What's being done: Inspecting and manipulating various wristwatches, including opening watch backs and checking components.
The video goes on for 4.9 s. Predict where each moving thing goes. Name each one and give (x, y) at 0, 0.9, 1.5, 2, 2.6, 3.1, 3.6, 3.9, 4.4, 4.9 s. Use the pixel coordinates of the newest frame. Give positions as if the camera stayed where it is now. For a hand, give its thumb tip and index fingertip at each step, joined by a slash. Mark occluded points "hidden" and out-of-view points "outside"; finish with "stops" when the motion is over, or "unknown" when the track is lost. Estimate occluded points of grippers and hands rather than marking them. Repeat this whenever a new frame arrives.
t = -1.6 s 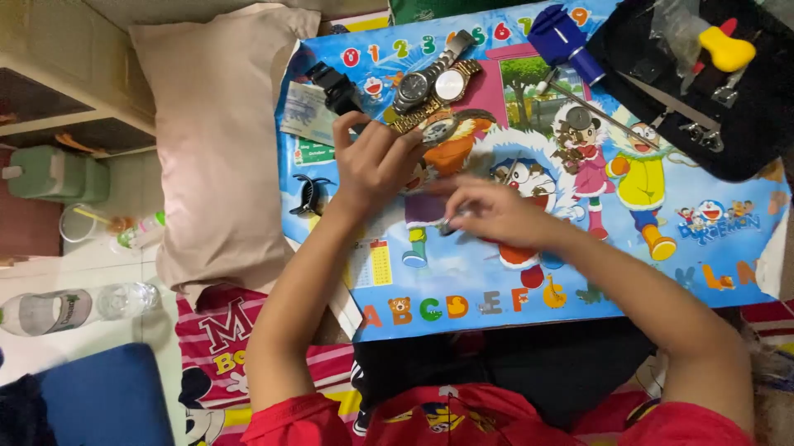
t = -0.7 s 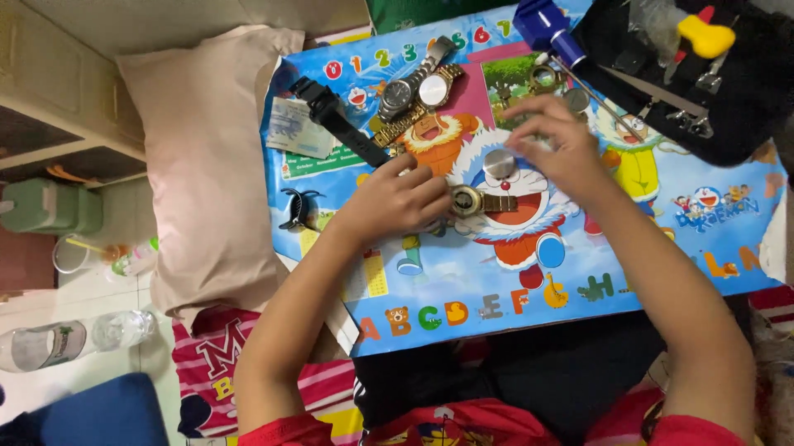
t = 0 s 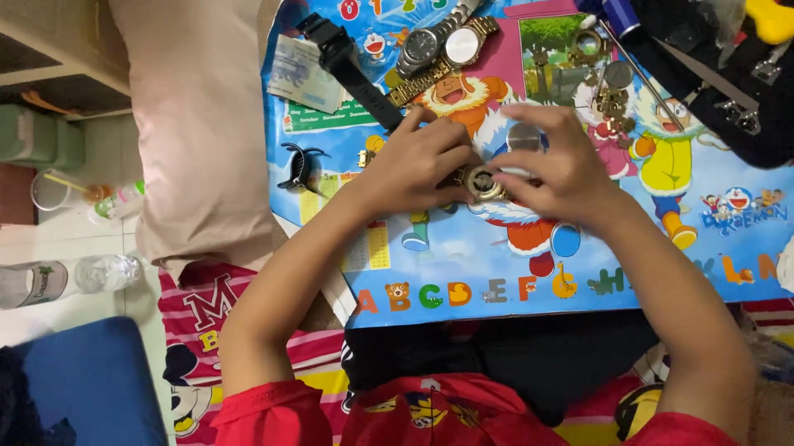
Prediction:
gold wristwatch with metal bracelet: (483, 183) (481, 172) stops
small white plastic spacer ring: hidden hidden (483, 184) (510, 155) (546, 118) (555, 126) hidden hidden hidden hidden
left hand: (481, 202)/(464, 163) (476, 186)/(463, 161) (477, 185)/(469, 155) (476, 186)/(468, 157) (479, 186)/(470, 154) (478, 184)/(468, 154) (477, 185)/(469, 154) (477, 185)/(469, 152) (475, 186)/(467, 152) (474, 184)/(471, 147)
right hand: (490, 177)/(494, 164) (485, 182)/(483, 163) (484, 183)/(490, 180) (511, 157)/(519, 150) (536, 120)/(540, 117) (544, 116)/(541, 112) (479, 183)/(478, 163) (480, 183)/(480, 160) (480, 180)/(487, 160) (483, 183)/(484, 155)

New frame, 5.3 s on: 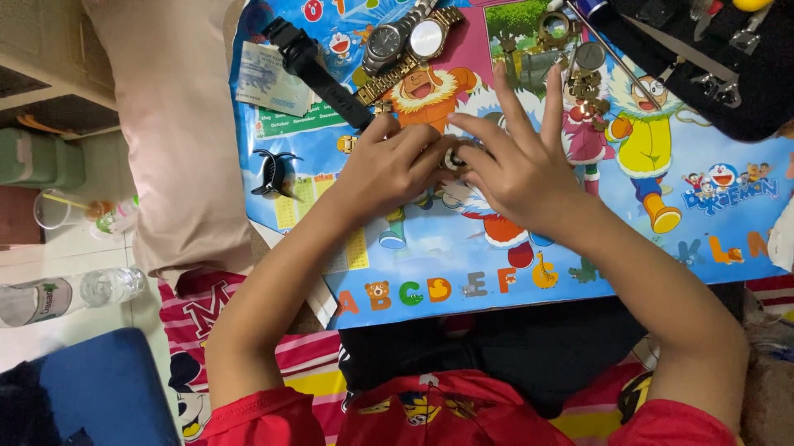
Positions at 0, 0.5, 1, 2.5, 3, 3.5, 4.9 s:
gold wristwatch with metal bracelet: (457, 157) (457, 152) (457, 152) (459, 150) (457, 145) (462, 145) (493, 130)
left hand: (456, 172)/(454, 136) (454, 160)/(450, 134) (448, 158)/(450, 132) (450, 154)/(452, 132) (447, 155)/(448, 129) (454, 150)/(446, 128) (408, 129)/(413, 114)
right hand: (459, 163)/(467, 154) (457, 149)/(463, 141) (458, 144)/(462, 135) (460, 141)/(467, 142) (464, 152)/(461, 140) (465, 147)/(463, 139) (489, 152)/(515, 130)

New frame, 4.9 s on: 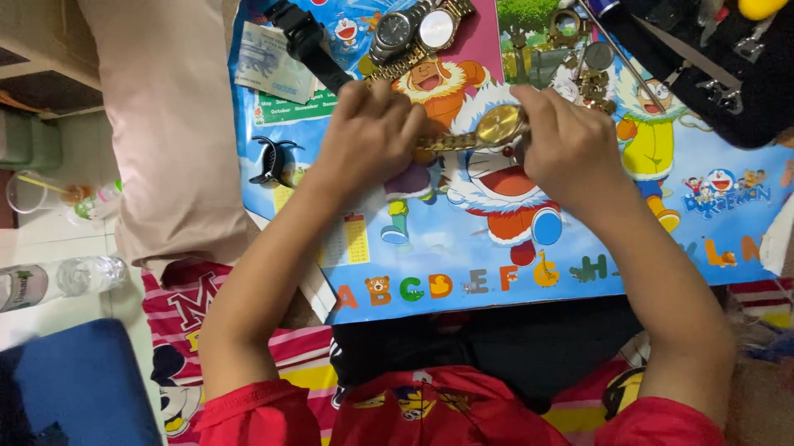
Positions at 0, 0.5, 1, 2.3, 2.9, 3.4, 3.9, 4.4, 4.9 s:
gold wristwatch with metal bracelet: (499, 124) (565, 137) (570, 142) (549, 170) (549, 170) (549, 170) (549, 170) (551, 169) (536, 186)
left hand: (413, 119)/(419, 104) (387, 169)/(399, 117) (424, 163)/(424, 148) (459, 196)/(484, 155) (553, 302)/(502, 300) (522, 331)/(488, 313) (517, 339)/(482, 324) (527, 199)/(506, 183) (527, 185)/(512, 183)
right hand: (493, 147)/(522, 125) (594, 134)/(583, 107) (596, 135)/(604, 115) (509, 209)/(466, 201) (500, 299)/(470, 300) unknown

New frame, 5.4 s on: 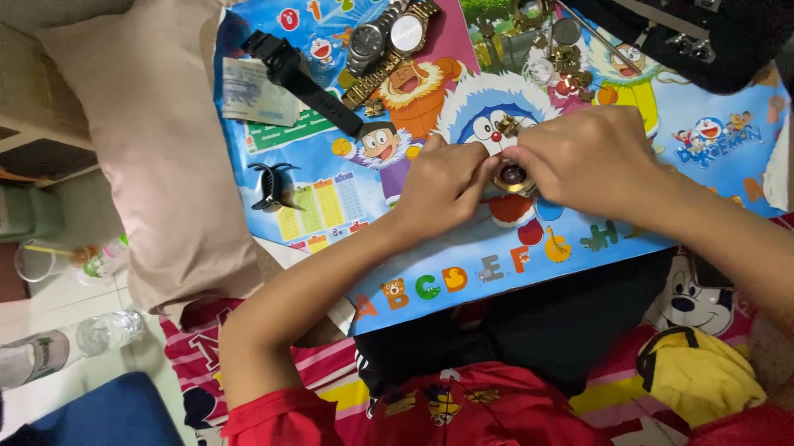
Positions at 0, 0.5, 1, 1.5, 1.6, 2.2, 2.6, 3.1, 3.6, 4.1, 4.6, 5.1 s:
left hand: (492, 163)/(482, 172) (499, 168)/(484, 177) (500, 166)/(490, 178) (504, 177)/(488, 191) (504, 177)/(489, 192) (503, 177)/(486, 194) (503, 175)/(486, 192) (503, 177)/(486, 193) (503, 176)/(487, 192) (500, 183)/(490, 194) stops
right hand: (517, 144)/(541, 155) (511, 125)/(538, 152) (542, 148)/(538, 140) (546, 167)/(544, 164) (540, 168)/(546, 165) (543, 168)/(544, 163) (532, 162)/(550, 155) (546, 161)/(542, 152) (538, 160)/(557, 161) (524, 162)/(556, 158) (538, 167)/(532, 162) (520, 156)/(569, 177)

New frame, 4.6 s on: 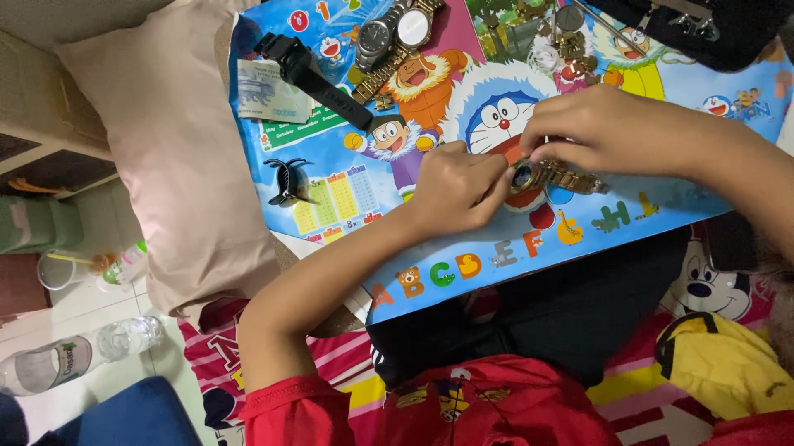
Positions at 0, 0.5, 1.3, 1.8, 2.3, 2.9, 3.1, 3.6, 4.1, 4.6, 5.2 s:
gold wristwatch with metal bracelet: (524, 176) (526, 178) (526, 179) (525, 178) (520, 165) (513, 163) (512, 165) (516, 161) (515, 162) (507, 156) (483, 120)
watch movement with gold dial: hidden hidden hidden hidden hidden hidden hidden (523, 176) (555, 177) (571, 144) (536, 71)
left hand: (505, 170)/(493, 184) (507, 174)/(494, 188) (506, 171)/(493, 188) (506, 173)/(492, 189) (495, 156)/(490, 168) (491, 151)/(494, 173) (493, 154)/(495, 172) (498, 153)/(497, 171) (494, 151)/(494, 170) (480, 140)/(477, 170) (448, 121)/(447, 147)
right hand: (544, 155)/(537, 152) (525, 145)/(576, 165) (542, 150)/(556, 151) (563, 111)/(603, 132) (534, 135)/(533, 132) (517, 169)/(510, 157) (515, 168)/(510, 156) (522, 175)/(520, 166) (540, 178)/(548, 168) (548, 145)/(560, 113) (502, 80)/(503, 44)

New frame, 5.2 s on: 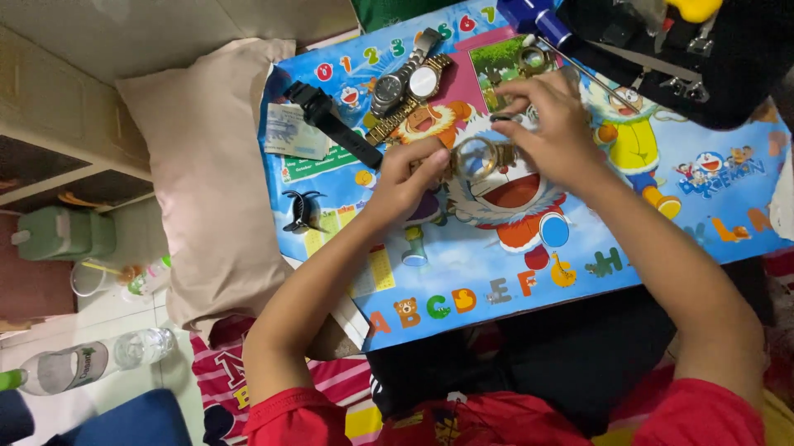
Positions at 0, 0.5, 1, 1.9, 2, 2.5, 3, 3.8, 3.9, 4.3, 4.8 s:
gold wristwatch with metal bracelet: (475, 157) (476, 159) (481, 161) (481, 157) (474, 149) (453, 132) (442, 117) (413, 133) (413, 133) (405, 136) (405, 136)
watch movement with gold dial: (501, 118) (530, 109) (523, 146) (523, 146) (523, 146) (523, 146) (523, 146) (511, 141) (507, 140) (482, 165) (466, 164)
left hand: (444, 156)/(442, 179) (451, 173)/(444, 184) (465, 173)/(454, 181) (446, 153)/(450, 153) (446, 147)/(444, 146) (438, 136)/(435, 143) (414, 122)/(420, 135) (395, 126)/(384, 106) (402, 127)/(394, 107) (461, 177)/(462, 159) (471, 183)/(457, 171)
right hand: (496, 124)/(497, 94) (510, 121)/(512, 90) (510, 157)/(496, 98) (516, 102)/(511, 110) (511, 105)/(512, 113) (516, 114)/(522, 104) (519, 126)/(521, 110) (501, 161)/(498, 123) (495, 160)/(494, 114) (479, 185)/(481, 125) (474, 172)/(463, 147)

